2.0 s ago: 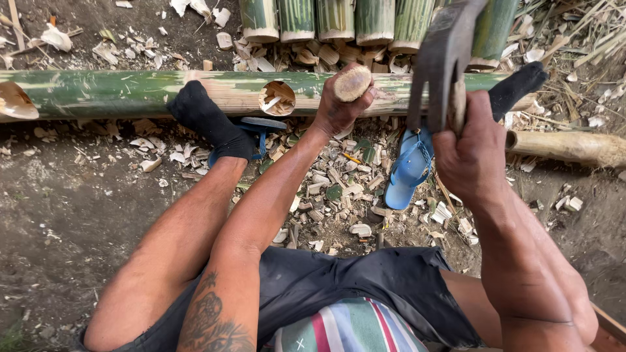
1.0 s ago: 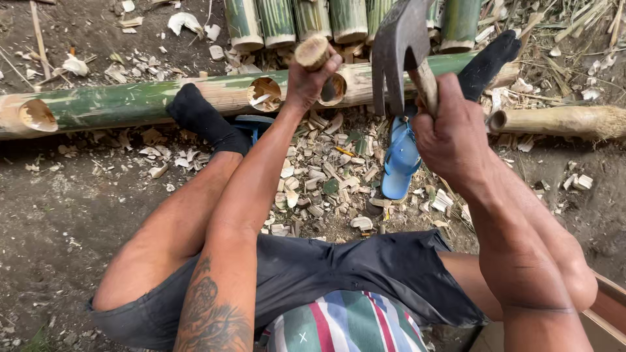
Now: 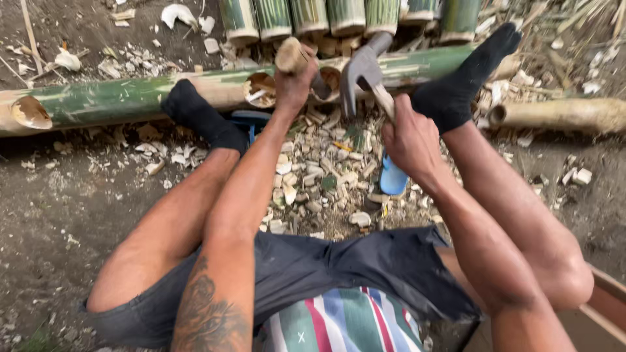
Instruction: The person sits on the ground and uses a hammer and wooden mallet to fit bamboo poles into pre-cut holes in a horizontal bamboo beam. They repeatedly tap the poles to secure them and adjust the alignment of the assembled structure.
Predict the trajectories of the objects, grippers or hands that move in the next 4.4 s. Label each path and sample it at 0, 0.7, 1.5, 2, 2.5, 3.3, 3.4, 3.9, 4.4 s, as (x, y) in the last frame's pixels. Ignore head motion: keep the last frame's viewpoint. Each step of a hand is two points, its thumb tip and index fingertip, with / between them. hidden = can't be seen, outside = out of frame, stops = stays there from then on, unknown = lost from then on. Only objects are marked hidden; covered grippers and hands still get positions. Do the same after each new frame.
claw hammer with wooden handle: (379, 95) (383, 163) (374, 186) (361, 166) (359, 189) (359, 167) (358, 168) (343, 157) (351, 141)
wooden-handled chisel: (298, 66) (321, 39) (330, 127) (327, 116) (331, 120) (325, 125) (323, 120) (315, 114) (325, 101)
left hand: (327, 73)/(319, 63) (348, 56)/(327, 23) (339, 138)/(346, 134) (341, 129)/(346, 124) (342, 128)/(343, 121) (327, 126)/(345, 127) (324, 132)/(336, 128) (323, 126)/(333, 117) (330, 113)/(336, 92)
right hand: (389, 125)/(399, 116) (388, 172)/(392, 163) (365, 197)/(386, 188) (358, 177)/(380, 179) (353, 186)/(362, 171) (360, 178)/(383, 178) (357, 180)/(381, 179) (340, 169)/(366, 166) (342, 149)/(360, 143)

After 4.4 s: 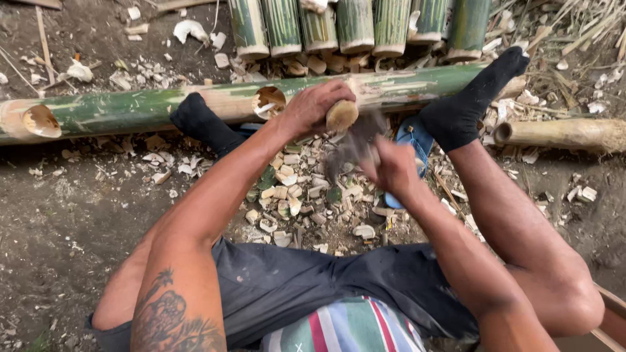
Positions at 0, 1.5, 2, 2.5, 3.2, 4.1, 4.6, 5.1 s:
claw hammer with wooden handle: (364, 152) (400, 183) (376, 117) (372, 169) (377, 167) (367, 170) (413, 129) (452, 112)
wooden-handled chisel: (338, 110) (365, 127) (338, 112) (326, 85) hidden (313, 176) stops
short green bamboo tube: (469, 27) (469, 27) (469, 27) (469, 27) (483, 4) (327, 41) (334, 36) (346, 74)
left hand: (343, 122)/(351, 102) (370, 135)/(385, 127) (356, 121)/(359, 109) (340, 89)/(333, 64) (383, 129)/(382, 114) (334, 74)/(292, 2) (343, 59)/outside (363, 108)/(335, 31)
right hand: (355, 159)/(373, 154) (388, 190)/(388, 183) (374, 127)/(386, 133) (366, 171)/(379, 172) (441, 45)/(493, 29) (371, 175)/(367, 160) (421, 152)/(421, 141) (483, 152)/(488, 130)

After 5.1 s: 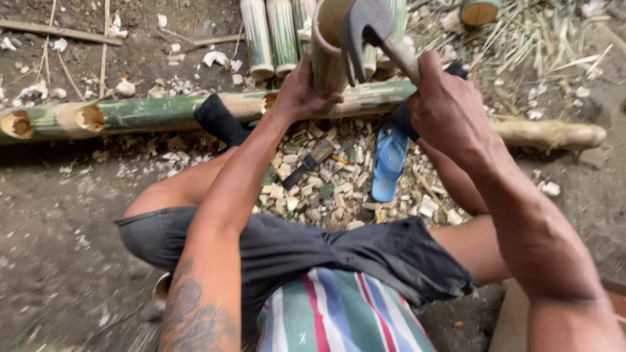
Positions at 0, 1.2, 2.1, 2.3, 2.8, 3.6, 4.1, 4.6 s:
claw hammer with wooden handle: (399, 57) (380, 167) (379, 177) stops
long bamboo beam with holes: (235, 108) (235, 108) (235, 108) (235, 108) (240, 105) (206, 119) (211, 121) (208, 68)
short green bamboo tube: (331, 57) (346, 77) (288, 29) (401, 58) (426, 29) outside stops
left hand: (345, 103)/(321, 46) (379, 106)/(349, 41) (315, 43)/(267, 6) (393, 145)/(430, 110) (320, 131)/(313, 109) (233, 133)/(225, 132) (199, 131)/(186, 147) (129, 103)/(149, 74)
right hand: (427, 92)/(426, 75) (375, 130)/(379, 125) (400, 106)/(373, 123) (423, 99)/(390, 100) (414, 55)/(440, 35) (298, 95)/(290, 115) (307, 115)/(300, 117) (369, 86)/(350, 92)

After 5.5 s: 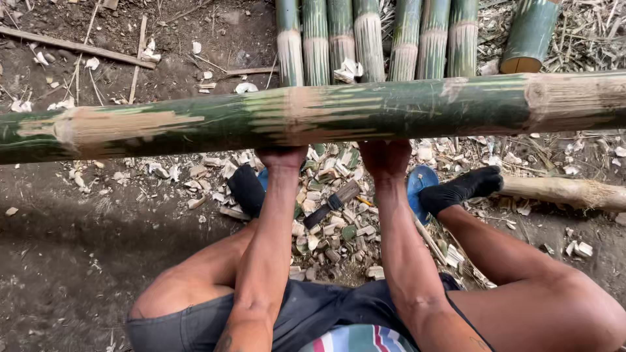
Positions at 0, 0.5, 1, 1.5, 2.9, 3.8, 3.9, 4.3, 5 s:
long bamboo beam with holes: (293, 115) (295, 106) (294, 108) (296, 109) (255, 147) (295, 133) (304, 144) (316, 132) (319, 115)
left hand: (252, 117)/(267, 98) (244, 109)/(256, 97) (244, 107)/(259, 94) (251, 116)/(266, 100) (138, 177)/(147, 140) (166, 165)/(184, 122) (171, 163)/(187, 122) (170, 146)/(173, 117) (180, 140)/(193, 91)
right hand: (407, 126)/(392, 109) (412, 121)/(395, 115) (406, 123)/(391, 113) (410, 121)/(397, 105) (417, 125)/(397, 107) (454, 131)/(434, 102) (438, 139)/(423, 113) (424, 125)/(406, 108) (496, 128)/(467, 91)

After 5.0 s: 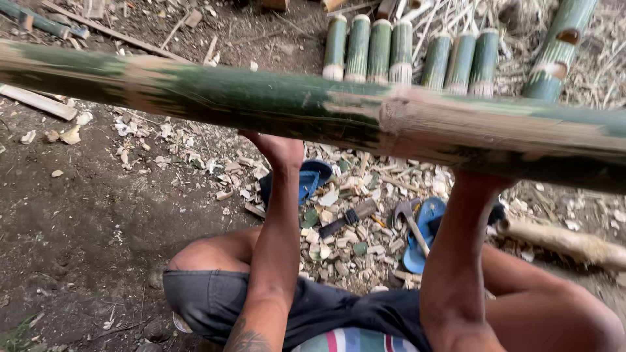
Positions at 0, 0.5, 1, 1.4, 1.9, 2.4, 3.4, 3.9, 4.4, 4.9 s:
long bamboo beam with holes: (362, 116) (346, 139) (363, 122) (390, 124) (388, 131) (373, 129) (384, 129) (413, 118) (414, 119) (406, 122)
left hand: (239, 130)/(257, 97) (227, 155)/(249, 107) (214, 126)/(228, 89) (254, 125)/(262, 85) (229, 136)/(235, 91) (248, 137)/(260, 102) (209, 128)/(227, 89) (272, 112)/(285, 82) (283, 113)/(289, 88) (287, 111)/(296, 93)
right hand: (501, 155)/(477, 123) (472, 148)/(454, 124) (457, 136)/(445, 128) (486, 151)/(473, 130) (488, 159)/(472, 137) (555, 154)/(531, 131) (505, 160)/(480, 138) (449, 175)/(448, 156) (393, 166)/(402, 143) (358, 142)/(359, 135)

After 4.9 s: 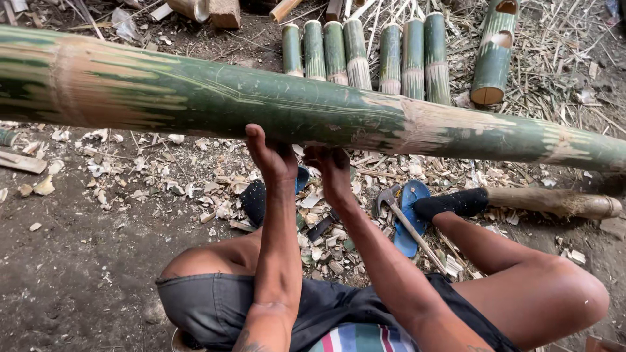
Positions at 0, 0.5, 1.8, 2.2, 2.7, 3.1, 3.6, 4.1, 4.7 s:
long bamboo beam with holes: (372, 120) (364, 129) (307, 142) (323, 148) (379, 162) (400, 163) (349, 142) stops
green bamboo beam with holes: (497, 44) (497, 44) (497, 44) (497, 44) (497, 44) (487, 56) (473, 56) (366, 79) (334, 71)
left hand: (250, 130)/(258, 109) (249, 130)/(248, 115) (267, 166)/(255, 170) (298, 168)/(290, 164) (431, 151)/(429, 142) (425, 155)/(421, 145) (432, 142)/(405, 114) (295, 200)/(276, 152) (281, 197)/(258, 156)
right hand: (329, 147)/(329, 140) (401, 159)/(396, 152) (330, 172)/(332, 137) (336, 162)/(344, 140) (465, 136)/(459, 134) (474, 101)/(463, 107) (414, 162)/(406, 157) (326, 165)/(327, 158) (297, 122)/(293, 107)

